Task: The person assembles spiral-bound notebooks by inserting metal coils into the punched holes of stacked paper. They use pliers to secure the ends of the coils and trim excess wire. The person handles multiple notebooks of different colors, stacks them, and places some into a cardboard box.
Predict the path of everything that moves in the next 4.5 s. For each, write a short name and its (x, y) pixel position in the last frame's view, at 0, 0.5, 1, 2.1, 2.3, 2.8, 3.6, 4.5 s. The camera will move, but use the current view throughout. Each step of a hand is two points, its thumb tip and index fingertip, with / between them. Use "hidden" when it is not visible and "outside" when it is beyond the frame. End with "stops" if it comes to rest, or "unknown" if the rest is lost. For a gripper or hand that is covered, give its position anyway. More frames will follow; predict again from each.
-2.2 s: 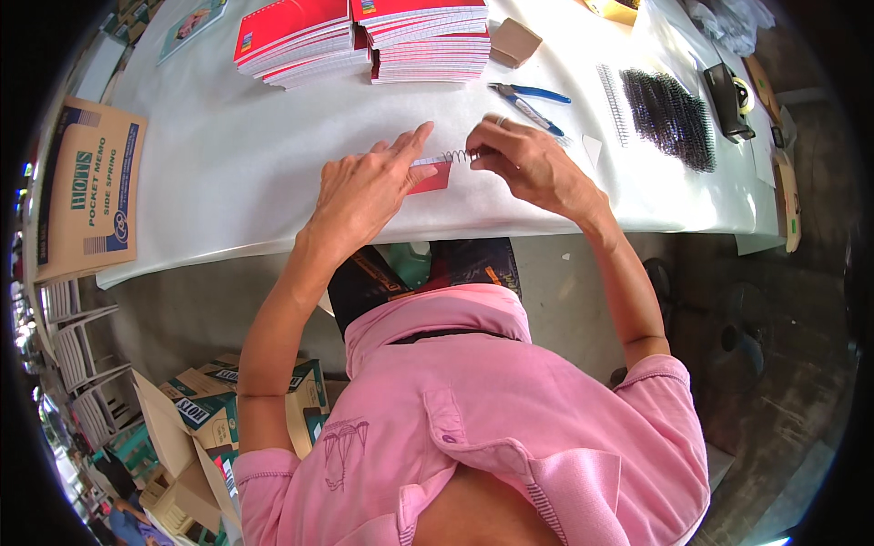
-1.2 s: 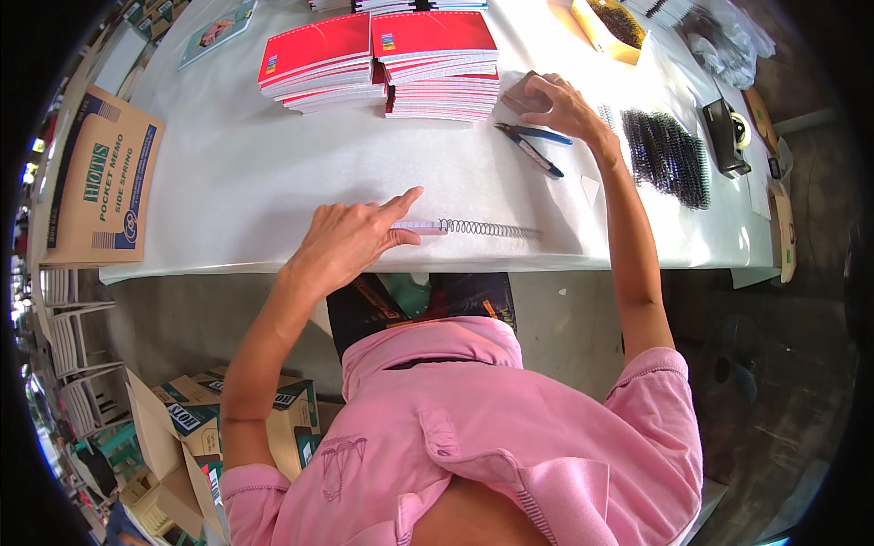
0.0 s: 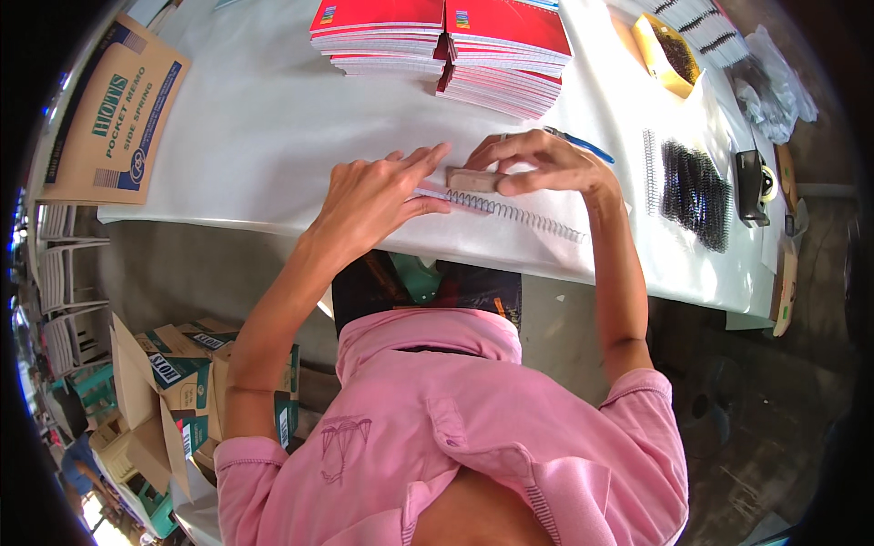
brown rubbing block: (474, 180) (478, 154) (491, 137) (502, 130) (604, 122) (641, 128) stops
blue-handled pliers: (576, 143) (576, 143) (576, 143) (576, 143) (576, 143) (556, 165) (527, 172) (602, 174)
red pocket notebook: (430, 195) (436, 166) (457, 164) (472, 171) (480, 173) (450, 150) (390, 139) (259, 150)
black spiral coil: (513, 213) (507, 180) (517, 169) (490, 160) (496, 158) (465, 141) (398, 148) (280, 132)
left hand: (438, 207)/(444, 141) (450, 178)/(447, 127) (448, 167)/(446, 90) (447, 161)/(442, 108) (450, 158)/(458, 126) (450, 160)/(449, 120) (389, 171)/(385, 129) (418, 139)/(432, 105)
right hand: (508, 196)/(478, 171) (520, 167)/(488, 143) (520, 159)/(490, 136) (533, 151)/(514, 124) (606, 143)/(613, 117) (538, 185)/(541, 153) (526, 186)/(524, 176) (495, 186)/(539, 127)

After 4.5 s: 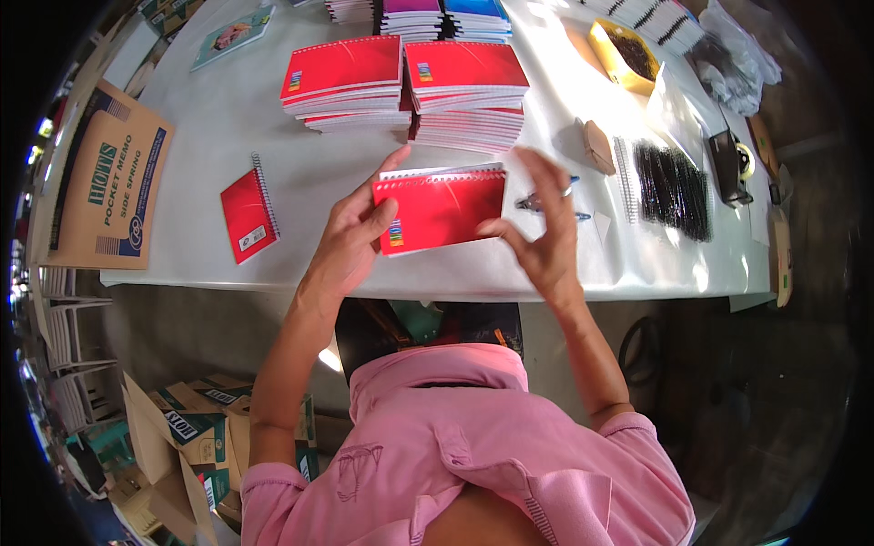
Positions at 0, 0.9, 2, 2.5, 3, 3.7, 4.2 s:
brown rubbing block: (598, 146) (598, 146) (598, 146) (598, 146) (598, 146) (598, 146) (496, 210)
red pocket notebook: (440, 209) (443, 229) (430, 226) (440, 225) (439, 225) (423, 239) (434, 239)
black spiral coil: hidden hidden hidden (502, 204) (474, 211) (520, 254) (501, 224)
left hand: (396, 194)/(406, 155) (452, 235)/(430, 158) (451, 224)/(458, 177) (457, 224)/(463, 177) (456, 223)/(466, 174) (461, 257)/(478, 213) (445, 248)/(458, 180)
right hand: (475, 227)/(508, 164) (446, 246)/(445, 222) (577, 156)/(575, 142) (483, 216)/(481, 200) (489, 221)/(495, 200) (512, 221)/(510, 200) (517, 202)/(495, 191)

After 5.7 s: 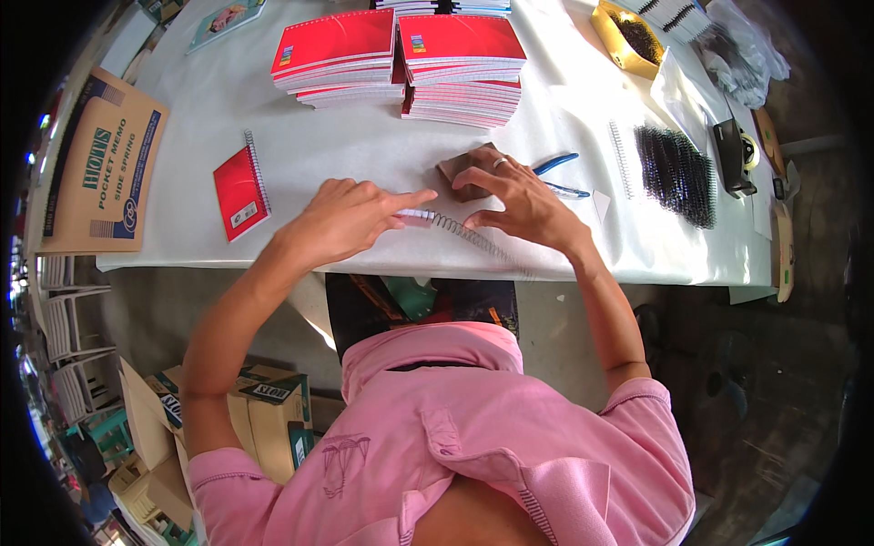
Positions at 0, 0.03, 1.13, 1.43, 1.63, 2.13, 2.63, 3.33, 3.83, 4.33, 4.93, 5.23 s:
brown rubbing block: (467, 172) (468, 172) (447, 174) (438, 161) (434, 157) (426, 148) (398, 151) (568, 136) stops
blue-handled pliers: (553, 176) (553, 176) (553, 176) (553, 176) (553, 176) (553, 176) (553, 176) (553, 176) (553, 176) (553, 176) (539, 172) (446, 221)
red pocket notebook: (403, 217) (409, 214) (402, 194) (400, 193) (397, 190) (404, 181) (411, 182) (412, 182) (396, 191) (393, 192) (399, 170) (402, 169)
black spiral coil: (472, 236) (471, 238) (479, 201) (474, 197) (462, 198) (459, 174) (438, 176) (425, 159) (412, 180) (443, 179) (425, 180) (423, 171)
left hand: (399, 219)/(433, 180) (399, 216)/(433, 174) (421, 210)/(419, 138) (406, 201)/(407, 129) (403, 204)/(400, 129) (404, 183)/(355, 106) (405, 183)/(354, 113) (384, 186)/(401, 151) (387, 196)/(394, 160) (395, 205)/(405, 181) (415, 219)/(406, 160) (421, 213)/(403, 161)
right hand: (469, 218)/(468, 175) (466, 221)/(465, 177) (465, 189)/(449, 174) (470, 178)/(446, 165) (461, 170)/(444, 159) (456, 156)/(439, 150) (429, 163)/(415, 149) (561, 148)/(572, 118) (430, 177)/(408, 169) (414, 193)/(400, 180) (544, 183)/(544, 160) (447, 235)/(448, 208)

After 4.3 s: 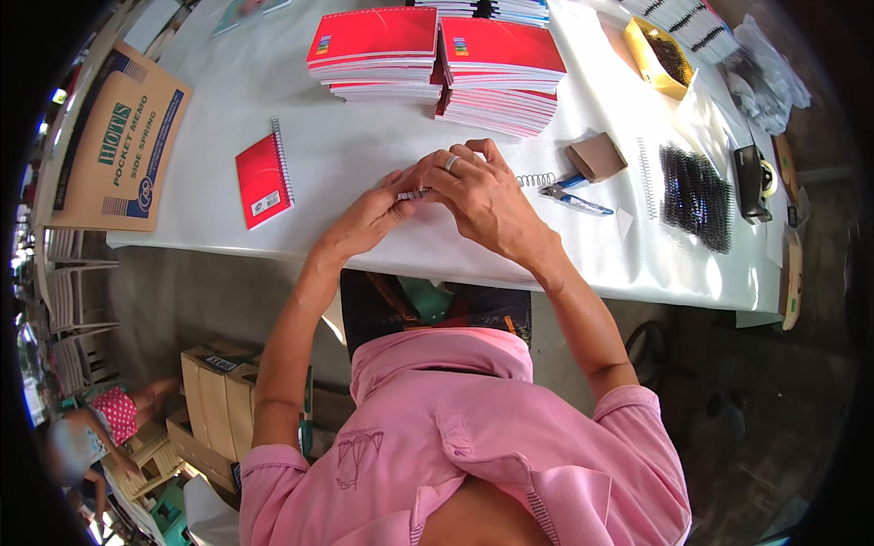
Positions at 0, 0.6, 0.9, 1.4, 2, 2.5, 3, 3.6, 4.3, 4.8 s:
blue-handled pliers: (572, 194) (564, 185) (473, 229) (460, 240) (555, 184) stops
red pocket notebook: (421, 195) (425, 174) (427, 172) (427, 171) (298, 173) (271, 179) (300, 161) stops
black spiral coil: (471, 186) (445, 186) (444, 174) (446, 167) (312, 146) (265, 205) (258, 189) stops
red pocket notebook: (373, 33) (373, 33) (373, 33) (373, 33) (373, 33) (373, 33) (364, 57) (421, 169) (382, 48) (400, 45)
red pocket notebook: (501, 44) (501, 44) (501, 44) (501, 44) (501, 44) (501, 44) (501, 44) (501, 44) (497, 46) (528, 84)
left hand: (421, 208)/(431, 183) (440, 223)/(436, 164) (445, 218)/(432, 164) (434, 211)/(429, 160) (244, 215)/(248, 150) (262, 197)/(251, 174) (268, 145)/(293, 124) (380, 160)/(372, 103) (351, 31)/(306, 16) (411, 101)/(323, 30)
right hand: (442, 198)/(429, 184) (567, 196)/(569, 172) (471, 242)/(474, 215) (457, 246)/(459, 239) (392, 203)/(392, 125) (306, 179)/(292, 159) (395, 88)/(367, 70) (457, 167)/(471, 147) (513, 33)/(548, 28) (563, 85)/(567, 74)

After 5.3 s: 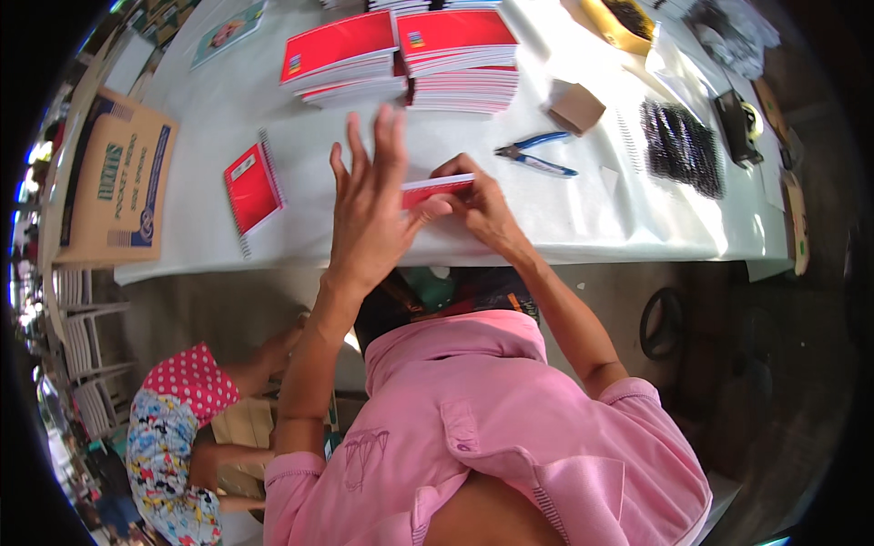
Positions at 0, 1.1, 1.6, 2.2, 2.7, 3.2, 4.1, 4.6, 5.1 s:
brown rubbing block: (576, 108) (576, 108) (576, 108) (579, 106) (492, 175) (460, 171) (408, 147) (389, 141) (536, 118)
red pocket notebook: (430, 190) (436, 197) (436, 193) (421, 211) (425, 205) (419, 197) (399, 178) (397, 175) (400, 170)
black spiral coil: hidden (508, 175) (487, 176) (510, 211) (503, 193) (487, 190) (431, 170) (414, 166) (406, 152)
left hand: (446, 200)/(397, 113) (459, 197)/(456, 148) (449, 196)/(455, 143) (468, 239)/(481, 188) (436, 215)/(428, 147) (438, 209)/(426, 138) (403, 182)/(348, 105) (399, 176)/(339, 112) (380, 171)/(383, 129)
right hand: (432, 197)/(437, 181) (488, 188)/(478, 176) (492, 188)/(485, 171) (565, 119)/(579, 93) (506, 167)/(476, 174) (471, 170)/(451, 172) (415, 144)/(408, 148) (391, 143)/(392, 148) (537, 129)/(542, 117)

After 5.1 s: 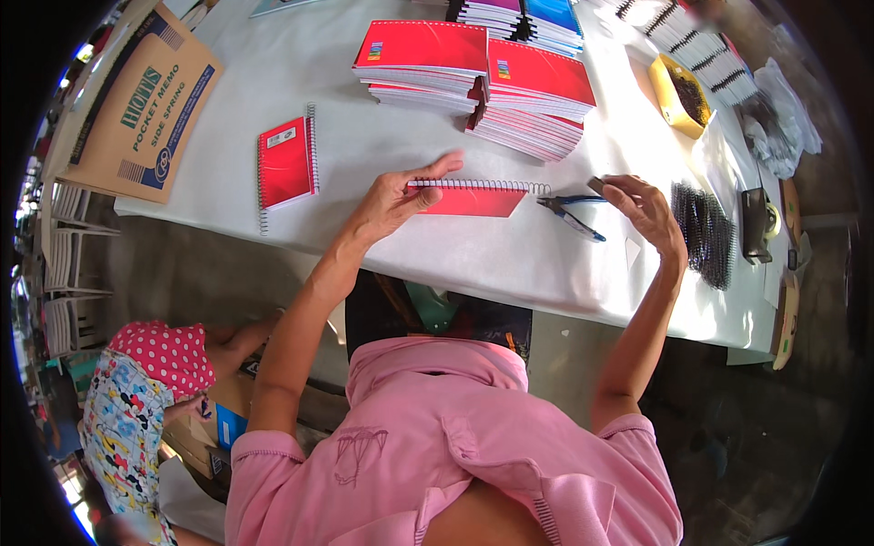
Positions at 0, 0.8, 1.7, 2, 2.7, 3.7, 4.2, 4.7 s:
brown rubbing block: (605, 188) (646, 240) stops
blue-handled pliers: (569, 212) (523, 246) (579, 252) stops
red pocket notebook: (468, 201) (495, 175) (244, 173) (230, 182) stops
black spiral coil: (479, 184) (510, 177) (277, 172) (260, 169) stops
red pocket notebook: (539, 72) (539, 72) (552, 67) (593, 63) (395, 232) (418, 235) (429, 232) (429, 230)
black spiral coil: hidden hidden hidden hidden hidden (712, 200) (556, 246) (516, 241)
left hand: (445, 194)/(452, 147) (485, 208)/(498, 154) (313, 210)/(284, 144) (384, 207)/(342, 107) (477, 252)/(502, 183) (479, 260)/(488, 192) (479, 257)/(487, 193) (466, 248)/(497, 186)
right hand: (601, 199)/(604, 186) (511, 258)/(516, 231) (599, 74)/(616, 83) (653, 72)/(649, 81) (564, 213)/(566, 197) (713, 196)/(716, 188) (517, 249)/(519, 230) (514, 264)/(518, 247)

